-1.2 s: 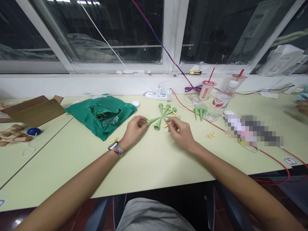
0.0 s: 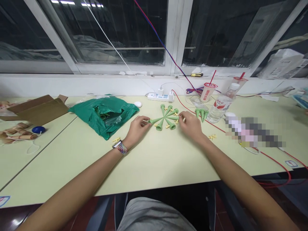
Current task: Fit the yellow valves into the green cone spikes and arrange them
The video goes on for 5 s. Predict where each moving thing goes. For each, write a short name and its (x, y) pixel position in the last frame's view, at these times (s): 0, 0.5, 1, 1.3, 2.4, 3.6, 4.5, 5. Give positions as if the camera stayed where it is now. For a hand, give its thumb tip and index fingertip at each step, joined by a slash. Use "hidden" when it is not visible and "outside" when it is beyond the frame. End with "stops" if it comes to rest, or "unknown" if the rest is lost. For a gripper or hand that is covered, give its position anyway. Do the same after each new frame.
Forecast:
green cone spike: (197, 113) (197, 113) (197, 112) (196, 112) (142, 122) (139, 120) (154, 127) (156, 128)
yellow T-shaped valve: hidden hidden hidden hidden hidden (148, 150) (154, 131) (156, 127)
left hand: (152, 124)/(150, 121) (150, 122)/(149, 120) (148, 122)/(148, 119) (147, 122)/(148, 118) (143, 115)/(143, 112) (141, 117)/(141, 112) (148, 124)/(149, 119) (151, 125)/(148, 123)
right hand: (181, 118)/(179, 118) (192, 117)/(191, 117) (197, 115)/(197, 112) (199, 116)/(199, 112) (153, 133)/(157, 132) (151, 151)/(149, 152) (155, 134)/(157, 132) (159, 126)/(158, 126)

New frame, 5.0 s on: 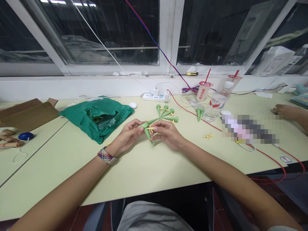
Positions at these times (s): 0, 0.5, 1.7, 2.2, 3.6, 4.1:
left hand: (145, 128)/(143, 125) (146, 129)/(143, 127) (149, 128)/(145, 127) (149, 129)/(147, 124) (150, 130)/(149, 130) (151, 130)/(149, 129)

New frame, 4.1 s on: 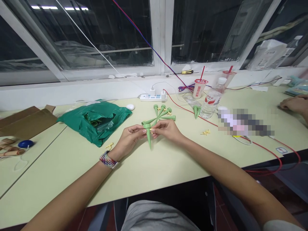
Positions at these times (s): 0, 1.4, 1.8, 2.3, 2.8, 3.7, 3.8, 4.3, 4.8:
small yellow valve pin: hidden (175, 130) (157, 129) (161, 130) (160, 130) (157, 132) stops
right hand: (150, 133)/(152, 130) (179, 131)/(177, 131) (159, 130)/(159, 131) (163, 131)/(162, 132) (164, 131)/(163, 132) (158, 133)/(158, 134) (158, 132)/(159, 136) (159, 130)/(160, 136) (158, 133)/(161, 136)

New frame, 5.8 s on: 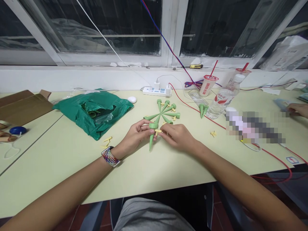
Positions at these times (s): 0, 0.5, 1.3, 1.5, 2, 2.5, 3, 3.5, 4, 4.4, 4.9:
green cone spike: (152, 135) (153, 135) (152, 136) (153, 136) (153, 135) (151, 129) (154, 124) (152, 125) (151, 126) (136, 105) (144, 110)
left hand: (155, 131)/(154, 126) (156, 132)/(154, 127) (156, 132)/(154, 128) (157, 132)/(155, 128) (156, 134)/(154, 127) (155, 131)/(157, 127) (148, 125)/(147, 125) (151, 125)/(150, 112) (152, 129)/(156, 123) (139, 105)/(139, 103) (146, 111)/(146, 110)
right hand: (160, 134)/(163, 134) (160, 131)/(163, 135) (159, 131)/(164, 137) (159, 131)/(163, 136) (159, 130)/(163, 138) (158, 132)/(160, 135) (158, 131)/(160, 131) (158, 131)/(157, 130) stops

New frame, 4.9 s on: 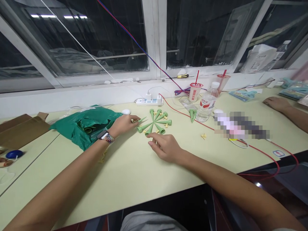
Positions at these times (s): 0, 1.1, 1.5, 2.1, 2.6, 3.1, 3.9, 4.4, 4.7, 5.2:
green cone spike: (192, 115) (192, 115) (192, 115) (192, 115) (192, 115) (192, 115) (189, 112) (174, 109) (142, 123) (123, 124)
left hand: (139, 123)/(140, 121) (137, 124)/(138, 123) (138, 124)/(139, 122) (138, 123)/(140, 121) (137, 123)/(139, 120) (136, 122)/(137, 119) (138, 124)/(138, 121) (136, 122)/(136, 118) (143, 126)/(143, 119) (126, 120)/(127, 114)
right hand: (150, 142)/(148, 139) (152, 141)/(150, 144) (152, 141)/(150, 144) (152, 141)/(150, 144) (183, 117)/(183, 115) (187, 117)/(187, 115) (189, 118)/(188, 114) (182, 113)/(179, 110) (156, 130)/(154, 130) (156, 143)/(154, 145)

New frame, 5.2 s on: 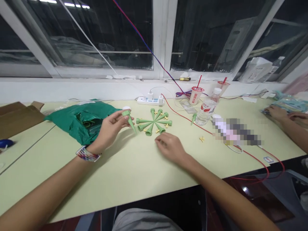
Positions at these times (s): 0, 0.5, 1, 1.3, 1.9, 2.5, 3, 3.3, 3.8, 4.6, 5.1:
green cone spike: (129, 119) (106, 114) (122, 120) (138, 132) (141, 138) stops
yellow T-shaped valve: hidden (102, 156) (134, 149) (143, 132) (146, 137) (143, 134) (145, 135) (146, 135) stops
left hand: (130, 116)/(131, 111) (106, 106)/(107, 109) (125, 120)/(124, 109) (140, 134)/(139, 122) (144, 142)/(137, 133) (141, 135)/(141, 128) (142, 136)/(140, 131) (143, 138)/(139, 131) (144, 137)/(139, 130) (144, 136)/(143, 127) (147, 137)/(145, 130)
right hand: (157, 141)/(155, 143) (106, 156)/(104, 153) (138, 148)/(135, 149) (149, 133)/(146, 134) (145, 137)/(148, 133) (147, 135)/(144, 136) (146, 136)/(144, 138) (145, 135)/(146, 137) (144, 135)/(146, 135) (202, 137)/(201, 139) (188, 135)/(186, 135)

